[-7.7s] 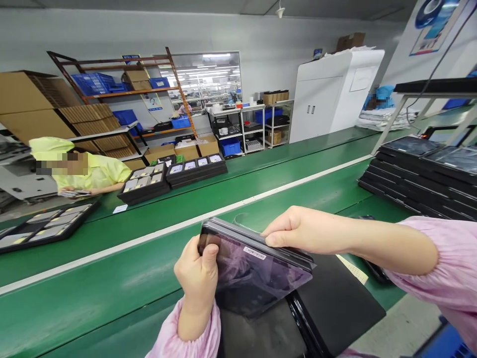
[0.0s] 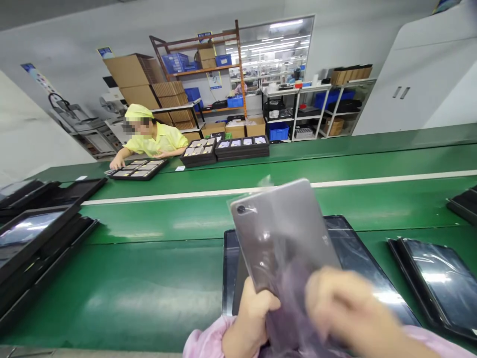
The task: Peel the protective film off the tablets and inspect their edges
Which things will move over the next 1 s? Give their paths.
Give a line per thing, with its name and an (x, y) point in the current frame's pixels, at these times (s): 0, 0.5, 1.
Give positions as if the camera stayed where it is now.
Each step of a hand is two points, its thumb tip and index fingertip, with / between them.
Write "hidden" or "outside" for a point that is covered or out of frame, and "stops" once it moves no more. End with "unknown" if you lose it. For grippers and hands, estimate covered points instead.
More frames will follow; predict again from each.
grey tablet with protective film: (287, 254) (303, 224) (274, 258)
left hand: (275, 308)/(276, 287) (267, 259)/(264, 234) (247, 246)/(243, 243)
right hand: (312, 284)/(308, 308) (318, 220)/(314, 214) (291, 231)/(285, 220)

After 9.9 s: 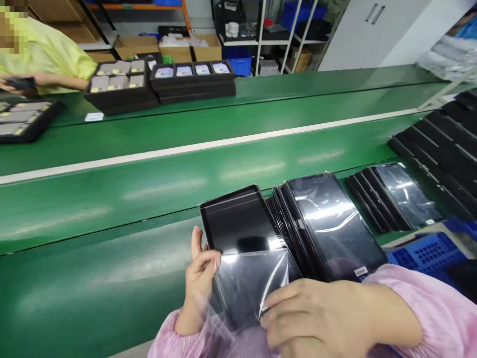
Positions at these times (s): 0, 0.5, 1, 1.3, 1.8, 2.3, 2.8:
grey tablet with protective film: (246, 249) (249, 248) (257, 252) (252, 250) (267, 229) stops
grey tablet with protective film: (335, 227) (335, 227) (335, 227) (335, 227) (365, 213) (349, 208) (358, 211)
left hand: (218, 255)/(217, 251) (213, 216)/(204, 198) (213, 208)/(210, 201) (212, 212)/(186, 196) (322, 233)/(303, 207) (313, 236)/(304, 231) (287, 218)/(294, 182)
right hand: (288, 341)/(279, 344) (286, 266)/(275, 272) (255, 182)/(253, 189) (322, 287)/(304, 278) (338, 174)/(326, 167) (398, 231)/(380, 236) (338, 190)/(336, 191)

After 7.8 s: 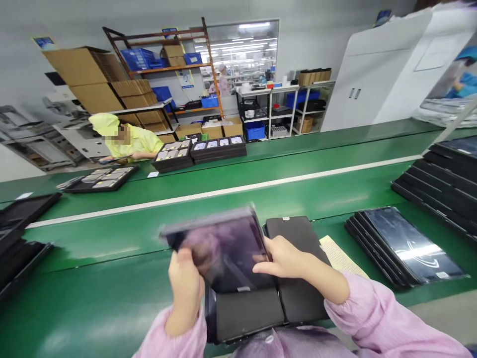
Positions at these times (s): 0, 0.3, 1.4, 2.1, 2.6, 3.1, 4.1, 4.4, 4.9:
grey tablet with protective film: (222, 254) (253, 273) (244, 262) (248, 267) (255, 281) (250, 278) (243, 249) (240, 239) (243, 274)
grey tablet with protective film: (227, 244) (263, 267) (251, 259) (255, 264) (262, 278) (257, 276) (251, 246) (248, 237) (252, 271)
left hand: (191, 245)/(196, 250) (228, 227)/(222, 223) (233, 220)/(232, 215) (236, 225)/(233, 214) (241, 227)/(236, 209) (242, 289)/(234, 253) (218, 200)/(231, 198) (217, 197)/(231, 194) (216, 215)/(233, 209)
right hand: (253, 273)/(247, 252) (249, 274)/(240, 241) (236, 220)/(235, 213) (239, 227)/(237, 212) (242, 227)/(236, 208) (259, 269)/(251, 242) (227, 202)/(225, 198) (227, 200)/(224, 198) (228, 215)/(226, 205)

